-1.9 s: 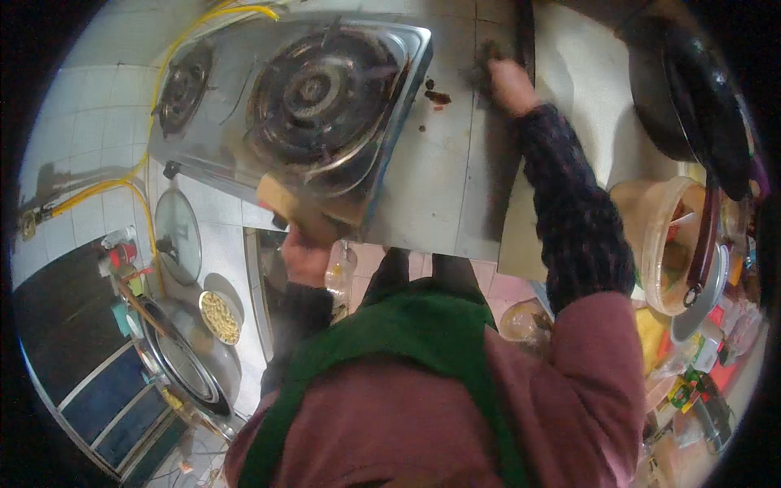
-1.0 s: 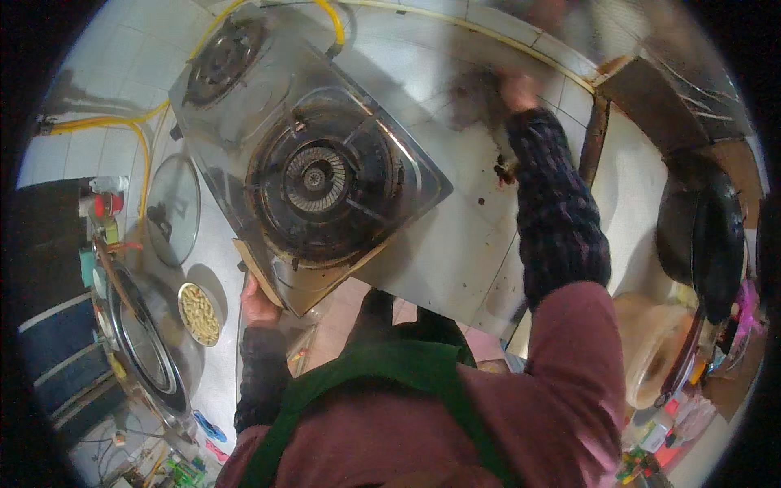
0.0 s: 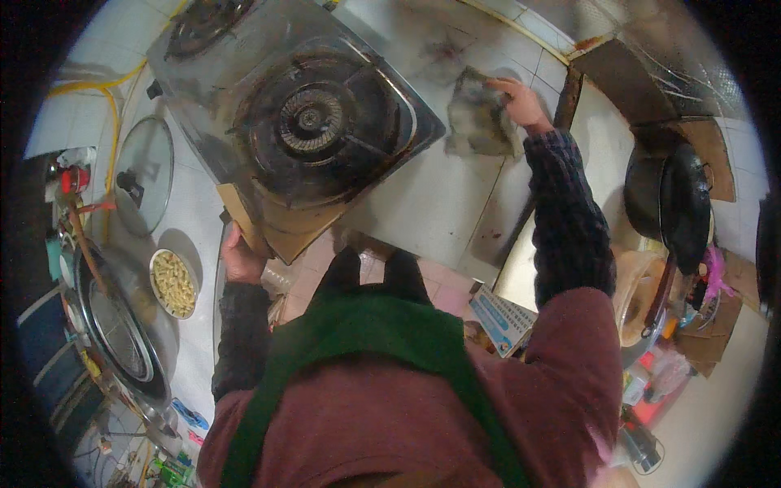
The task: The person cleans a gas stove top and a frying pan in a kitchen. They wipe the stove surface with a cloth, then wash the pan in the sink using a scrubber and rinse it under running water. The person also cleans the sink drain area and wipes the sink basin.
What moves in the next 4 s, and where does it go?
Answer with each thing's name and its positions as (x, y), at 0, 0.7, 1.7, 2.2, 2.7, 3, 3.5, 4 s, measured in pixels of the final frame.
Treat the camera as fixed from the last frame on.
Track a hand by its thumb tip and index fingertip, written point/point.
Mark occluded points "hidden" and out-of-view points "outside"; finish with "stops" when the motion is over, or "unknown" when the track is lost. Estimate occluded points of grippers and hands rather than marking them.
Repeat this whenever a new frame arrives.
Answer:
steel two-burner gas stove: (275, 83) (275, 89) (279, 93) (302, 89) (316, 88) (311, 83) (310, 74) (323, 71)
grey cleaning rag: (481, 116) (485, 133) (486, 131) (493, 208) (432, 266) (452, 242) (479, 214) (459, 247)
flat brown rectangular board: (242, 218) (248, 217) (246, 213) (302, 179) (382, 195) (295, 195) (151, 74) (175, 41)
left hand: (233, 222)/(247, 204) (237, 220)/(253, 203) (236, 216)/(252, 201) (288, 194)/(307, 185) (360, 194)/(384, 197) (273, 203)/(299, 197) (141, 85)/(152, 76) (169, 52)/(175, 50)
right hand: (501, 100)/(489, 82) (496, 132)/(485, 114) (499, 142)/(494, 118) (489, 220)/(514, 203) (437, 265)/(436, 250) (458, 254)/(468, 238) (483, 221)/(482, 201) (474, 253)/(470, 234)

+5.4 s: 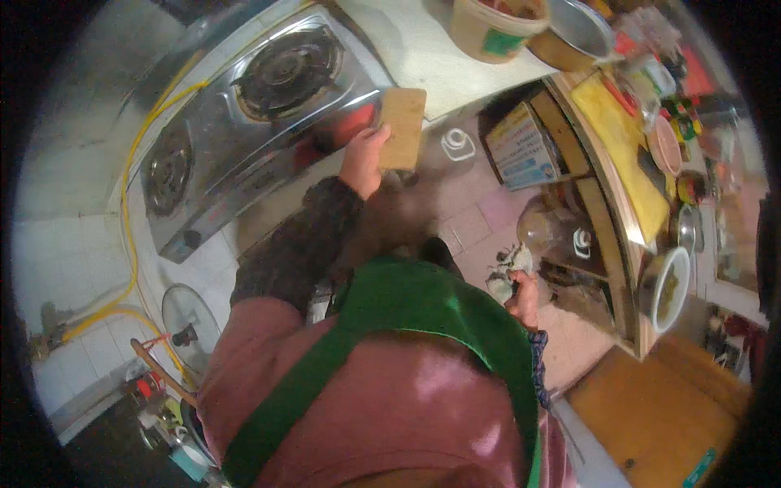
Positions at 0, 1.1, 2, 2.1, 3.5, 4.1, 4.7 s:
grey cleaning rag: (509, 271) (535, 383) outside outside (535, 463) (542, 461) (544, 458)
flat brown rectangular board: (402, 128) (415, 148) hidden hidden hidden hidden hidden
left hand: (391, 140)/(390, 132) (402, 115)/(400, 117) (588, 439)/(585, 437) (587, 442)/(584, 439) (536, 469)/(536, 468) (550, 458)/(541, 456) (555, 459)/(549, 455)
right hand: (512, 275)/(509, 257) (536, 388)/(545, 378) outside outside (536, 464)/(532, 462) (544, 465)/(541, 463) (536, 463)/(532, 462)

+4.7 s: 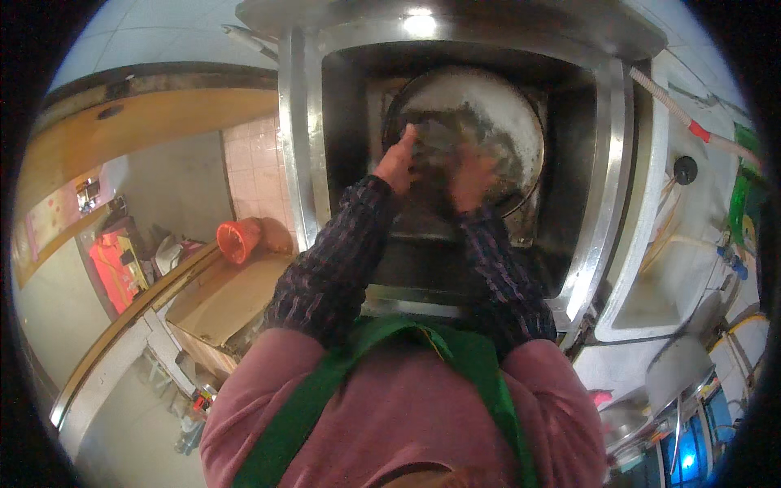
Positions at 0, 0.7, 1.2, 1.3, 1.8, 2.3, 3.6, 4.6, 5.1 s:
grey cleaning rag: (437, 149) (445, 170) (438, 167) (428, 167) (435, 171) (433, 162) (432, 156) (446, 173) (442, 152)
left hand: (410, 133)/(423, 138) (443, 165)/(445, 153) (419, 140)/(444, 149) (423, 143)/(451, 152) (431, 166)/(435, 159) (439, 170)/(447, 168) (439, 162)/(445, 166) (443, 194)/(441, 188) (401, 139)/(426, 150)
right hand: (461, 153)/(469, 151) (465, 155)/(465, 158) (438, 173)/(443, 166) (417, 187)/(419, 179) (443, 168)/(446, 160) (419, 175)/(430, 183) (424, 161)/(433, 167) (428, 161)/(430, 170) (469, 159)/(476, 164)

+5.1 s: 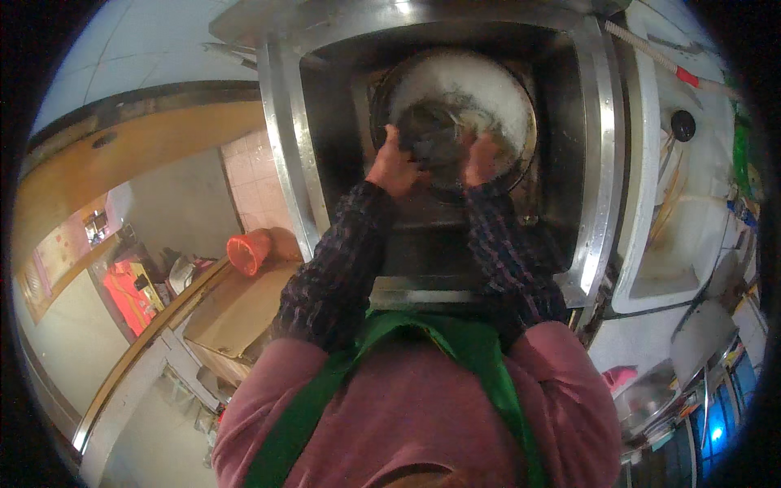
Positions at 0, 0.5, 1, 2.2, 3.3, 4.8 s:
grey cleaning rag: (437, 134) (424, 151) (433, 146) (581, 24) hidden hidden
pink cloth: (620, 377) (620, 377) (620, 377) (620, 377) (512, 445) (465, 481)
left hand: (394, 124)/(421, 133) (430, 158)/(448, 152) (411, 121)/(443, 126) (407, 152)/(408, 138) (502, 415)/(509, 405) (500, 476)/(500, 472)
right hand: (465, 139)/(473, 143) (402, 174)/(415, 163) (425, 168)/(428, 142) (575, 36)/(616, 25) (507, 451)/(518, 442) (474, 478)/(470, 481)

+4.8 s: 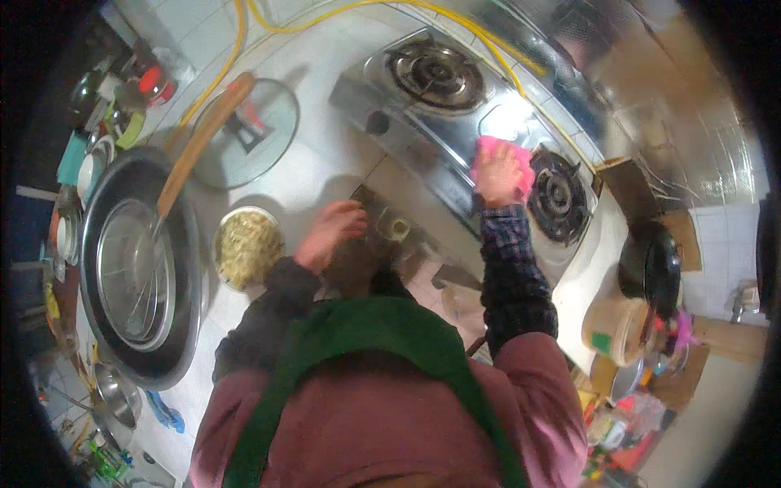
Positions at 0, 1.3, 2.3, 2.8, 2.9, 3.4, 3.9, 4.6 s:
pink cloth: (505, 165) (495, 133) (436, 131) (360, 76) (356, 83) (342, 65) (421, 126) (504, 136)
left hand: (354, 213)/(359, 207) (352, 82)/(350, 91) (357, 79)/(359, 95) (326, 76)/(341, 79) (318, 74)/(330, 75) (296, 105)/(303, 104) (314, 110)/(320, 109) (455, 175)/(460, 166)
right hand: (479, 151)/(498, 144) (478, 140)/(485, 128) (424, 150)/(426, 126) (347, 111)/(345, 88) (346, 123)/(340, 101) (365, 65)/(350, 75) (426, 137)/(421, 128) (498, 153)/(508, 139)

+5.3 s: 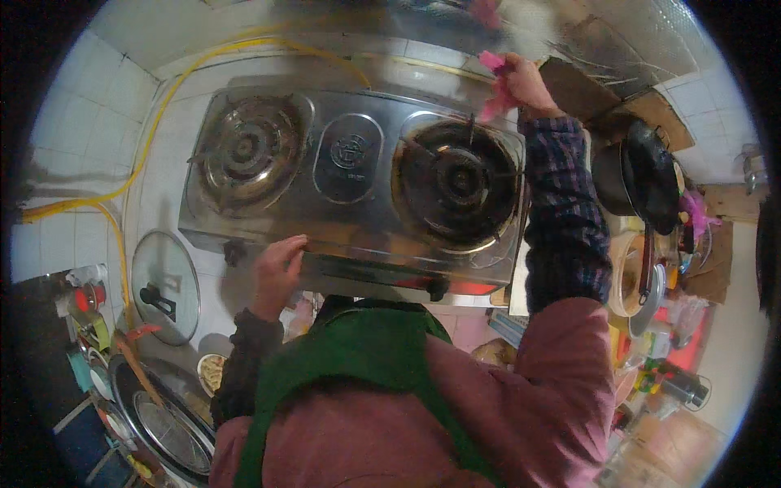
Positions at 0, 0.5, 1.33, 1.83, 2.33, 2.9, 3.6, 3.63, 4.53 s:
pink cloth: (497, 85) (518, 163) (490, 269) (510, 261) (366, 234) (396, 271) (352, 271) (367, 274) (465, 295)
left hand: (300, 254)/(303, 239) (296, 256)/(300, 240) (307, 257)/(311, 244) (310, 256)/(312, 244) (310, 256)/(312, 244) (295, 257)/(299, 245) (239, 291)/(241, 280) (241, 289)/(243, 279) (283, 286)/(288, 277)
right hand: (496, 73)/(490, 63) (518, 168)/(515, 164) (481, 248)/(470, 243) (492, 254)/(493, 242) (341, 235)/(339, 235) (378, 271)/(381, 261) (336, 286)/(336, 273) (351, 287)/(352, 275) (473, 294)/(478, 292)

